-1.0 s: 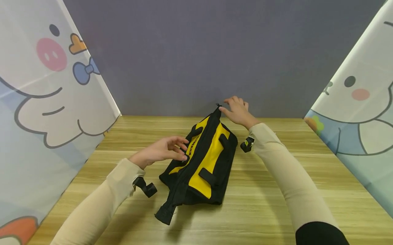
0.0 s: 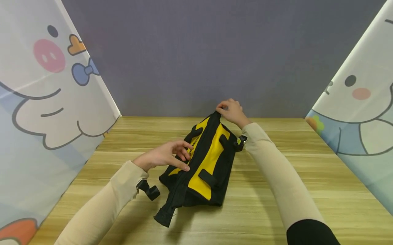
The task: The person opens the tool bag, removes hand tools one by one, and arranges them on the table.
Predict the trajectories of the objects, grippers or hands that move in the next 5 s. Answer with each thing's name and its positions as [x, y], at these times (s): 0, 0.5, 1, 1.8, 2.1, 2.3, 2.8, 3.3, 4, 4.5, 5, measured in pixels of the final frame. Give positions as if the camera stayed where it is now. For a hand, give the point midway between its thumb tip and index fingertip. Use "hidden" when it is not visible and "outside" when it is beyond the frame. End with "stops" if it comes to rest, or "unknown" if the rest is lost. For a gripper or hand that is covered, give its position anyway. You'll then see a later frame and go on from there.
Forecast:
left hand: [189, 161] [186, 168] stops
right hand: [217, 108] [221, 107] [222, 108] [218, 112] [214, 116] [214, 118] [213, 125] [208, 134] [204, 141] [198, 155] [193, 167]

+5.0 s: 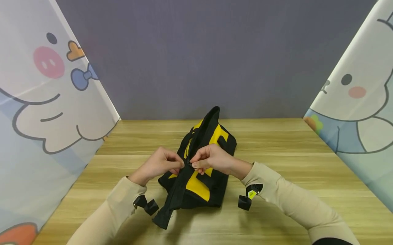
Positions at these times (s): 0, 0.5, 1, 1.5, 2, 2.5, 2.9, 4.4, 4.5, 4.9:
right hand: [191, 169] [183, 182] [183, 182] [184, 182] [182, 184] [183, 185] [185, 182] [184, 185] [184, 183] [184, 178]

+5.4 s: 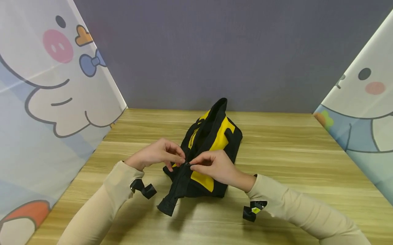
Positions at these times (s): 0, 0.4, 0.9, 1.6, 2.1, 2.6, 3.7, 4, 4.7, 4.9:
left hand: [182, 163] [182, 164] [181, 164] [189, 156] [190, 155] [195, 153] [185, 152] [185, 154] [175, 152] [171, 151]
right hand: [190, 171] [192, 167] [193, 161] [193, 167] [190, 170] [177, 190] [204, 156] [206, 148] [223, 153] [229, 155]

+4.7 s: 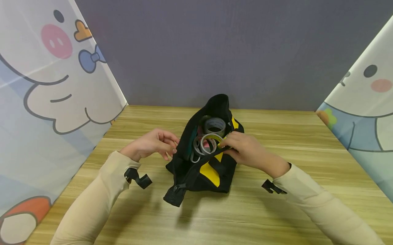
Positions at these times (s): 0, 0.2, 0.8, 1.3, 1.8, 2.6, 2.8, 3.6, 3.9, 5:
left hand: [175, 150] [171, 149] [162, 148] [161, 149] [162, 148] [168, 147] [168, 147] [169, 148] [168, 149] [165, 148]
right hand: [224, 151] [229, 154] [246, 168] [246, 178] [243, 177] [235, 147] [226, 134] [194, 120] [199, 132] [216, 137]

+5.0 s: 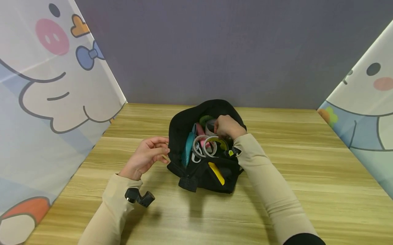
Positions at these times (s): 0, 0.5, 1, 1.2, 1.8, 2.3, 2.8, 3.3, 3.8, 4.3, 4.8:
white tape roll with yellow core: [216, 147] [212, 149] [209, 149] [208, 148] [201, 143] [199, 136] [205, 125] [227, 114] [243, 103] [260, 98] [265, 107]
right hand: [217, 136] [211, 143] [209, 143] [207, 142] [204, 134] [203, 126] [212, 115] [236, 106] [256, 99] [273, 100] [275, 112]

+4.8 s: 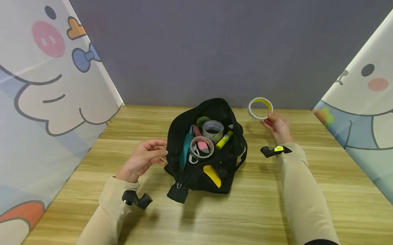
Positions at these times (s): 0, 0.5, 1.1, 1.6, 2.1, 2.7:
white tape roll with yellow core: [260, 108] [256, 123] [256, 127] stops
right hand: [271, 112] [265, 124] [267, 129] [267, 127] [260, 109] [233, 94]

